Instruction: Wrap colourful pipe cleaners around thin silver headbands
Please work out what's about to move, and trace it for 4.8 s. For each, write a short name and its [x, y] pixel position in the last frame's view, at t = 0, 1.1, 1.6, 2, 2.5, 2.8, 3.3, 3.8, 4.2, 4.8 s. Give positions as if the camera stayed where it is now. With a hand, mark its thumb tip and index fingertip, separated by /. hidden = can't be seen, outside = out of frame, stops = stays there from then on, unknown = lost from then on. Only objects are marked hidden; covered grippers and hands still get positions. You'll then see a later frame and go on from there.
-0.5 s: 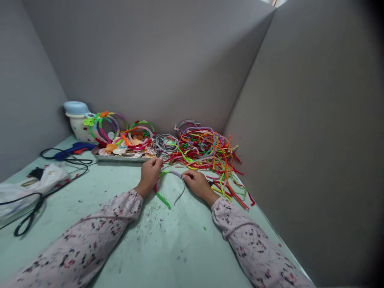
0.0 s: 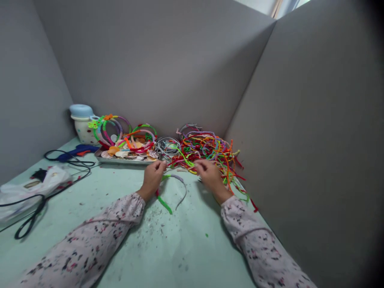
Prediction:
bright pink pipe cleaner: hidden hidden [234, 110] [244, 124] [203, 179] [193, 188] [197, 185] [197, 176] [190, 171] [191, 166]
left hand: [166, 162]/[166, 169] [163, 161]/[164, 169] [164, 161]/[164, 169] [160, 160]/[163, 167] [168, 163]/[170, 167] [177, 171]/[179, 174] [179, 173]/[178, 178] [178, 171]/[177, 176] [179, 171]/[177, 177] [183, 174]/[182, 181]

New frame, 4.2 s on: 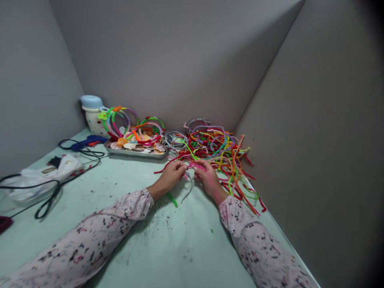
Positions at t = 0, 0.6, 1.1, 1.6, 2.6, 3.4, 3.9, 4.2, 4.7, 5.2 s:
left hand: [188, 167]/[186, 172] [193, 169]/[190, 177] [193, 173]/[193, 176] [192, 173]/[190, 177] [190, 175]/[190, 179] [193, 175]/[189, 174] [192, 173]/[188, 176] [191, 175]/[190, 178] [191, 180]/[191, 181] [193, 172]/[193, 176]
right hand: [194, 167]/[196, 162] [195, 165]/[194, 165] [196, 166]/[195, 166] [201, 162]/[202, 165] [197, 163]/[195, 166] [194, 163]/[194, 170] [195, 163]/[193, 170] [195, 163]/[193, 168] [195, 166]/[191, 169] [197, 163]/[197, 169]

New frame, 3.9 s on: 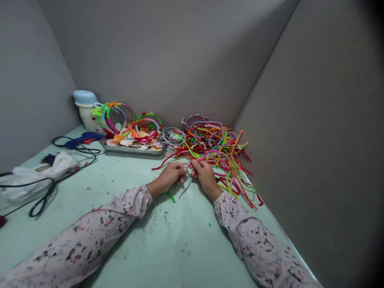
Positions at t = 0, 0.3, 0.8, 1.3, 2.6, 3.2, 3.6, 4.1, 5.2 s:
bright pink pipe cleaner: [199, 159] [198, 160] [198, 161] [199, 160] [198, 155] [182, 155] [180, 159] [180, 158] [194, 169]
left hand: [190, 169]/[186, 173] [190, 172]/[188, 175] [189, 176]/[189, 178] [192, 169]/[191, 172] [189, 166]/[190, 170] [185, 161]/[184, 164] [181, 160]/[180, 161] [184, 159]/[182, 162] [194, 174]/[191, 178]
right hand: [193, 160]/[191, 167] [193, 160]/[192, 164] [194, 163]/[189, 166] [196, 159]/[195, 165] [193, 164]/[191, 170] [183, 175]/[186, 182] [181, 176]/[186, 181] [181, 178]/[182, 182] [199, 158]/[194, 163]

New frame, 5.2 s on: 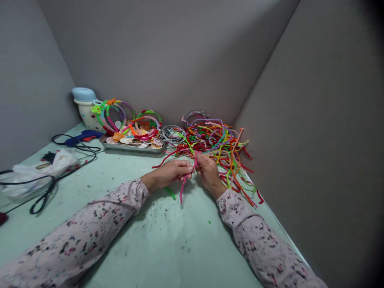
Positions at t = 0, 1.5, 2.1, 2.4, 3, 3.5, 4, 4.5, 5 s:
bright pink pipe cleaner: [194, 165] [198, 166] [198, 168] [201, 168] [202, 167] [205, 177] [194, 187] stops
left hand: [194, 169]/[192, 174] [197, 179]/[198, 180] [194, 184]/[195, 186] [194, 186]/[197, 187] [197, 193]/[204, 194] [186, 184]/[187, 191] [180, 154]/[183, 155] [180, 153]/[181, 153] [176, 151]/[175, 153]
right hand: [199, 154]/[194, 159] [203, 153]/[203, 158] [205, 153]/[205, 158] [209, 152]/[210, 156] [206, 154]/[207, 157] [204, 160]/[203, 162] [187, 178]/[189, 182] stops

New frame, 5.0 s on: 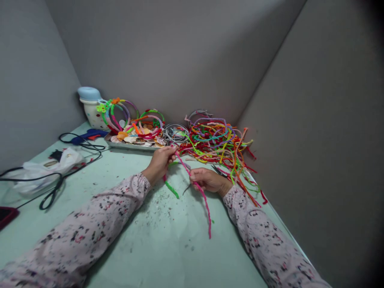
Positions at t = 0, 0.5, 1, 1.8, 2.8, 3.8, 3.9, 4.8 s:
bright pink pipe cleaner: [198, 186] [200, 193] [203, 197] [203, 201] [208, 199] [205, 201] [206, 201] [209, 209]
left hand: [179, 149]/[178, 151] [186, 151]/[185, 156] [184, 151]/[184, 153] [184, 150]/[178, 158] [182, 156]/[182, 158] [177, 155]/[178, 159] [177, 157]/[177, 160] [189, 156]/[186, 162]
right hand: [191, 179]/[194, 182] [191, 166]/[186, 173] [190, 170]/[192, 176] [187, 174]/[191, 179] [194, 171]/[197, 176] [190, 174]/[192, 179] [190, 174]/[193, 179] [191, 167]/[191, 171]

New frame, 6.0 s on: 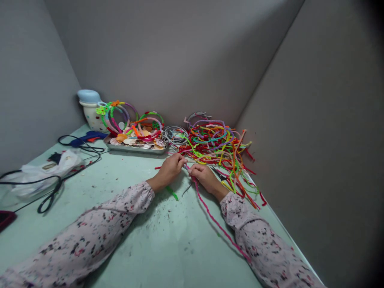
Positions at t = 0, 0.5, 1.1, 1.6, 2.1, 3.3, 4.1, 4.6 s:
bright pink pipe cleaner: [209, 214] [210, 216] [210, 215] [215, 211] [216, 211] [217, 210] [215, 210] [219, 204]

